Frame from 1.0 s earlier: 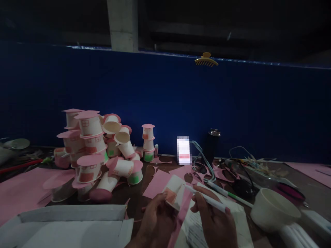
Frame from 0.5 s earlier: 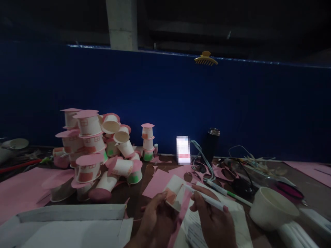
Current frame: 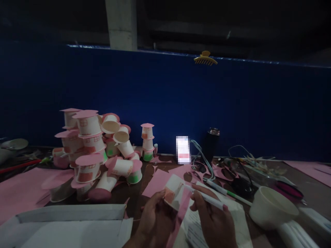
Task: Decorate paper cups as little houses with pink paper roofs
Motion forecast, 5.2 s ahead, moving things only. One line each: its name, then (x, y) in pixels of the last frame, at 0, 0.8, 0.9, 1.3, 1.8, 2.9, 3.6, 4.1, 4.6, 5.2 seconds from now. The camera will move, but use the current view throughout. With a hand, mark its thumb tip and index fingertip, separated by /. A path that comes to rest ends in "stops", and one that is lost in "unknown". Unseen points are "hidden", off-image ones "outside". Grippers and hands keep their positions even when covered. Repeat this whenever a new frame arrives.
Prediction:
white marker with pink end: (206, 197) (205, 197) (207, 198) (195, 188) (194, 195) (206, 198) (206, 199) stops
left hand: (168, 190)/(172, 189) (167, 190)/(170, 188) (167, 189)/(170, 188) (167, 189)/(175, 186) (180, 197)/(183, 192) (174, 196)/(173, 198) (176, 197)/(176, 198) (176, 198)/(175, 197) (176, 198)/(173, 199) (175, 197)/(172, 199)
right hand: (197, 194)/(192, 188) (197, 194)/(192, 189) (199, 193)/(194, 187) (190, 190)/(189, 180) (182, 194)/(185, 184) (196, 197)/(192, 190) (196, 196)/(191, 190) (196, 196)/(191, 191) stops

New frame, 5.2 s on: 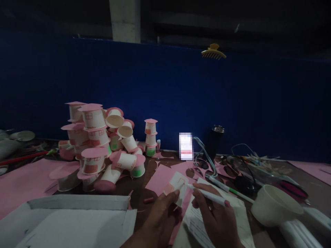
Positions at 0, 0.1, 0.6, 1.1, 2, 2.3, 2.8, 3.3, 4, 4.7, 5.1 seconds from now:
left hand: (179, 191)/(175, 193) (179, 192)/(176, 194) (178, 191)/(177, 191) (178, 191)/(175, 194) (182, 193)/(181, 191) (182, 194)/(182, 192) (179, 192)/(178, 193) (178, 191)/(177, 192) (181, 192)/(180, 192) (183, 194)/(183, 193) (184, 194)/(183, 193)

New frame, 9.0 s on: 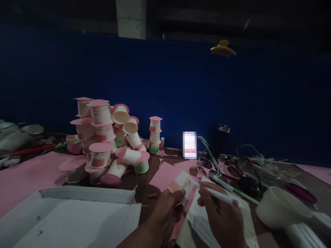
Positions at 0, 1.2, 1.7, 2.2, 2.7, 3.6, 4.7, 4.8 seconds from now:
white marker with pink end: (215, 193) (213, 195) (213, 195) (212, 187) (203, 186) (203, 188) (218, 198) (218, 197)
left hand: (185, 191)/(185, 192) (185, 190)/(183, 192) (184, 189)/(181, 191) (189, 190)/(189, 185) (191, 191)/(191, 190) (179, 179)/(186, 183) (181, 186)/(184, 184) (181, 185)/(186, 184)
right hand: (205, 189)/(200, 186) (201, 192)/(197, 189) (203, 192)/(199, 188) (204, 179)/(201, 176) (190, 187)/(194, 178) (191, 192)/(193, 179) (205, 194)/(202, 187) (205, 195)/(202, 187)

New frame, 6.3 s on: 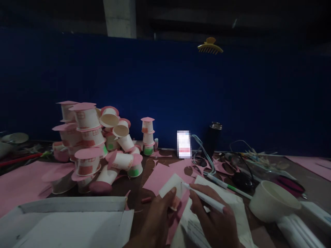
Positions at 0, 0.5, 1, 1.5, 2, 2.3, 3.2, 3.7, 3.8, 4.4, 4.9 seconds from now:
left hand: (175, 190)/(177, 192) (175, 188)/(177, 192) (175, 188)/(176, 193) (176, 188)/(177, 193) (175, 188)/(176, 191) (176, 188)/(177, 192) (173, 186)/(178, 185) (175, 187)/(182, 188) (175, 188)/(182, 188) (175, 187)/(180, 187) (174, 185)/(183, 187)

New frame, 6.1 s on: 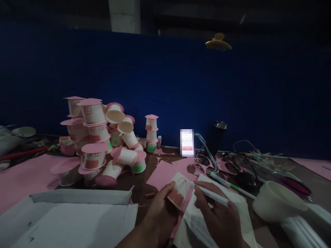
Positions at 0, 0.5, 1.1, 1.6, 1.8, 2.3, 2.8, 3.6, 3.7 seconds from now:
white marker with pink end: (209, 194) (207, 195) (206, 196) (205, 196) (212, 197) (205, 199) (204, 197) (205, 197) (207, 197)
right hand: (197, 190)/(194, 186) (196, 192)/(193, 187) (194, 193)/(191, 189) (193, 194)/(190, 189) (197, 193)/(194, 188) (192, 197)/(188, 190) (192, 195)/(189, 190) (192, 194)/(189, 189) (195, 193)/(192, 188)

